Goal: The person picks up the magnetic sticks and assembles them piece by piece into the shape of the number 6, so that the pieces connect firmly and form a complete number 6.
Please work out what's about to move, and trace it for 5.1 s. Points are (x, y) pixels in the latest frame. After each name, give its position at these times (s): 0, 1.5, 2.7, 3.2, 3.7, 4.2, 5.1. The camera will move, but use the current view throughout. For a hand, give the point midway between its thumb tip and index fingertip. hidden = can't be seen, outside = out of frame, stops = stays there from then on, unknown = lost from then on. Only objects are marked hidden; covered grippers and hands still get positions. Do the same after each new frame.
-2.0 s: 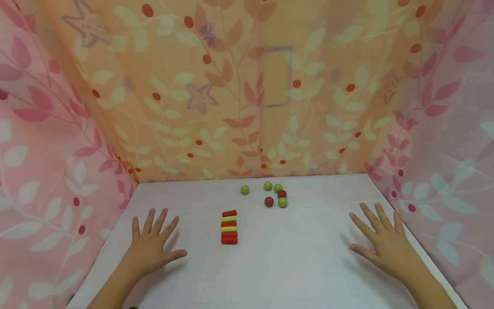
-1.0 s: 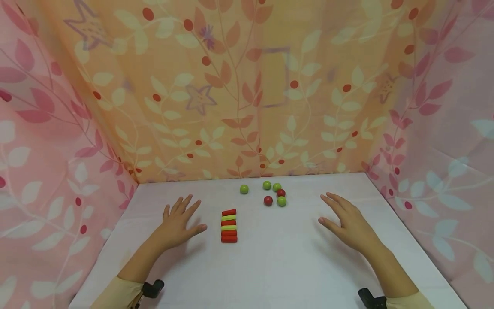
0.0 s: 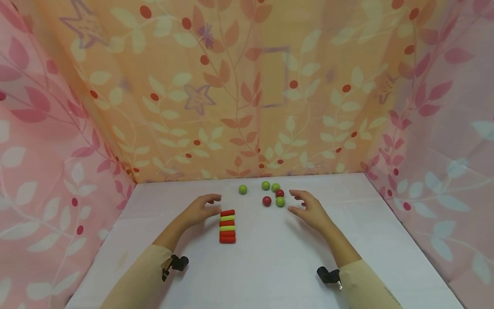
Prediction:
red magnetic stick: (228, 213) (228, 212) (241, 210) (258, 216) (268, 221) (272, 222) (278, 224)
green magnetic ball: (280, 202) (280, 202) (289, 211) (286, 217) (285, 220) (285, 222) (289, 223)
left hand: (219, 205) (225, 213) (239, 213) (256, 219) (266, 224) (270, 226) (275, 226)
right hand: (288, 200) (279, 203) (287, 212) (286, 218) (284, 222) stops

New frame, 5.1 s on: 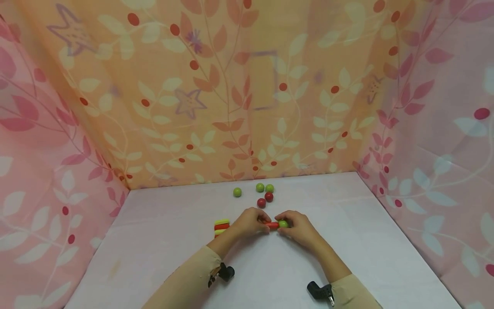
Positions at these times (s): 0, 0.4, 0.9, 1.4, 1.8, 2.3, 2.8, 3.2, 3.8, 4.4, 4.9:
red magnetic ball: (262, 203) (262, 203) (262, 203) (262, 203) (262, 203) (262, 203) (262, 202) (260, 201) (253, 209) (257, 222) (261, 226)
left hand: (269, 228) (272, 228) (270, 222) (259, 203) (258, 201) (260, 204) (261, 205) (259, 203) (253, 211) (258, 224) (261, 228)

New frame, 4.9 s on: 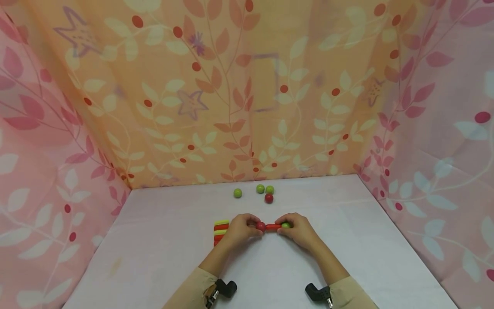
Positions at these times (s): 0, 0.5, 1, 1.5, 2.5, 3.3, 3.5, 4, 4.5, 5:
left hand: (261, 229) (261, 230) (261, 232) (261, 230) (222, 214) (216, 222) stops

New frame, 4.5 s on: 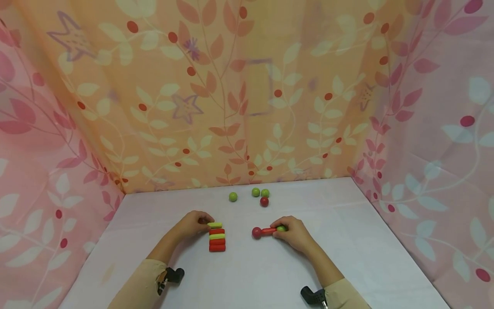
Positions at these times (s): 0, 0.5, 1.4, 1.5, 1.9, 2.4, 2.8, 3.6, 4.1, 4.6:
yellow-green magnetic stick: (215, 225) (216, 221) (233, 237) (236, 239) (242, 238) (250, 240) (253, 243) stops
left hand: (210, 227) (212, 224) (230, 241) (233, 244) (240, 244) (248, 246) (252, 250) (253, 248) stops

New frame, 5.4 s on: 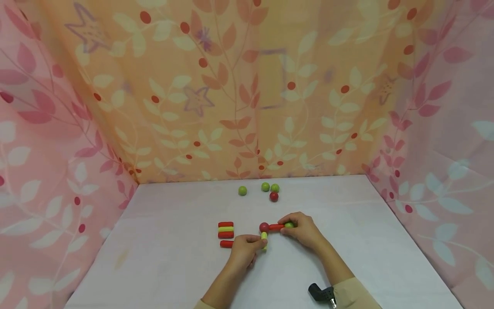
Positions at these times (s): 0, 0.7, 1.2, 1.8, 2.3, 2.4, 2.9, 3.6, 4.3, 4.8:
red magnetic ball: (274, 197) (274, 197) (274, 197) (273, 197) (273, 198) (273, 198) (273, 199) (271, 206) (274, 229) (274, 238)
right hand: (279, 228) (278, 227) (278, 200) (273, 195) (272, 197) (272, 198) (272, 199) (269, 207) (272, 231) (272, 241)

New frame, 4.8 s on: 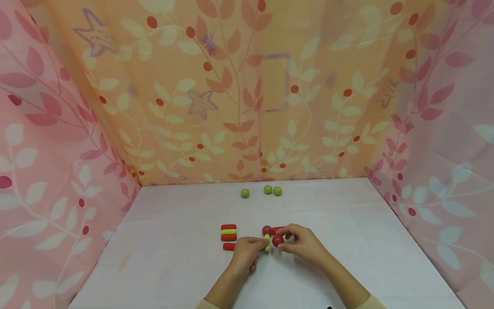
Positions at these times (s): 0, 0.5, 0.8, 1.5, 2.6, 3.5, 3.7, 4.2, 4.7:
red magnetic ball: (278, 240) (277, 246) (276, 249) (272, 253) stops
right hand: (276, 243) (276, 248) (275, 251) (272, 254) (270, 253) (272, 243) (270, 247) (269, 252) (269, 251)

